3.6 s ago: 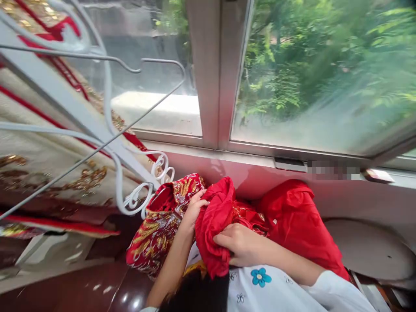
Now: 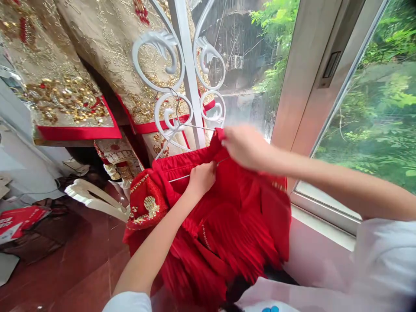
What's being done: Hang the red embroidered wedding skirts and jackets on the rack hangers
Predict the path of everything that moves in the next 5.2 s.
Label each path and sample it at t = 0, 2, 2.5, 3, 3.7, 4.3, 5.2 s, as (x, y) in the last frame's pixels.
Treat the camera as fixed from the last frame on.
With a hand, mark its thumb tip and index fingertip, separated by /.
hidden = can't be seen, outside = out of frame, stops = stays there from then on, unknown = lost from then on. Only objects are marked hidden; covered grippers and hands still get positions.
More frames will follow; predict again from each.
red embroidered pleated skirt: (211, 217) (196, 206) (205, 190) (201, 189) (206, 194) stops
left hand: (213, 168)/(214, 169) (144, 176)/(130, 167) (184, 251)/(182, 258) (214, 246)/(209, 240) (209, 249)/(211, 253) (208, 250)/(208, 255) (218, 248)/(221, 258)
right hand: (229, 139)/(228, 141) (247, 157)/(248, 151) (222, 238)/(221, 236) (212, 237)/(213, 240) (208, 231)/(210, 236) (201, 225)/(202, 235) (205, 232)/(204, 238)

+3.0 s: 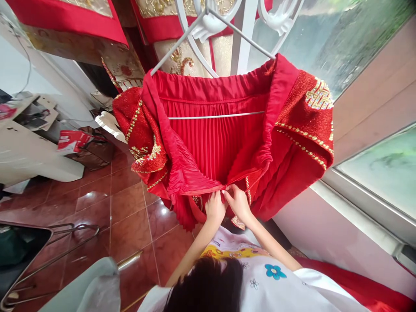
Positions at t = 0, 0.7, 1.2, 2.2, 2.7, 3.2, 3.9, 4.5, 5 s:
red embroidered pleated skirt: (221, 143) (227, 149) (226, 152) (225, 149) (222, 151) (227, 150) (227, 151) (228, 158) (220, 168)
left hand: (224, 197)/(220, 190) (220, 198)/(220, 200) (219, 199)/(217, 202) (231, 201)/(231, 208) (218, 203)/(218, 192) (192, 193)/(197, 185) (212, 198)/(219, 192) unknown
right hand: (226, 190)/(225, 192) (226, 185)/(227, 191) (221, 178)/(220, 188) (222, 185)/(219, 190) (219, 194)/(219, 195) (214, 197)/(214, 204) (220, 200)/(221, 208) (288, 157)/(284, 158) (299, 110)/(296, 98)

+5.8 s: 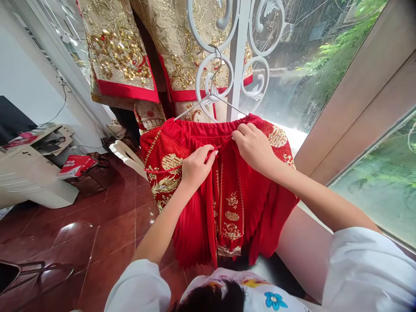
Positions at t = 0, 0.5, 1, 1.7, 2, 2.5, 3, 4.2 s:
left hand: (214, 152)/(213, 150) (204, 141)/(193, 145) (201, 128)/(203, 130) (217, 131)/(211, 133) (215, 130)/(211, 134) (201, 124)/(202, 128) (233, 133)/(224, 134) (215, 139)/(210, 134)
right hand: (237, 135)/(235, 142) (247, 135)/(257, 145) (244, 153)/(239, 156) (253, 141)/(246, 140) (243, 146)/(251, 158) (258, 145)/(259, 156) (229, 131)/(223, 130) (257, 130)/(251, 131)

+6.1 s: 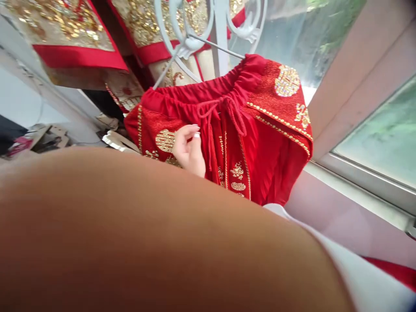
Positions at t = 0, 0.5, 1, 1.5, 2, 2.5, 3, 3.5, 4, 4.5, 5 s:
red embroidered pleated skirt: (224, 152) (223, 156) (222, 160) (222, 161) (221, 161) (220, 159) (220, 159) (215, 156) (221, 164) (219, 165) (226, 166)

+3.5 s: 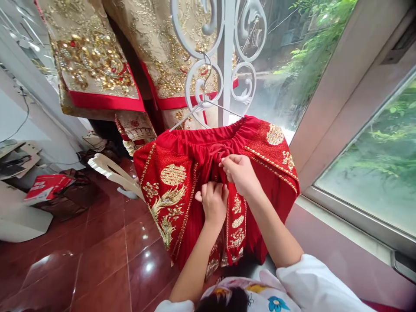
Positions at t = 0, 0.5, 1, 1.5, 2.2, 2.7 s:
red embroidered pleated skirt: (218, 191) (223, 199) (220, 199) (228, 202) (214, 201) (216, 194)
left hand: (223, 187)/(222, 189) (151, 167)/(138, 161) (140, 150)/(142, 155) (162, 141)/(165, 136) (160, 119)/(164, 128) (138, 107)/(139, 126)
right hand: (224, 160)/(224, 170) (274, 131)/(268, 134) (274, 136)/(270, 137) (258, 121)/(261, 134) (262, 99)/(265, 120) (256, 104)/(256, 120)

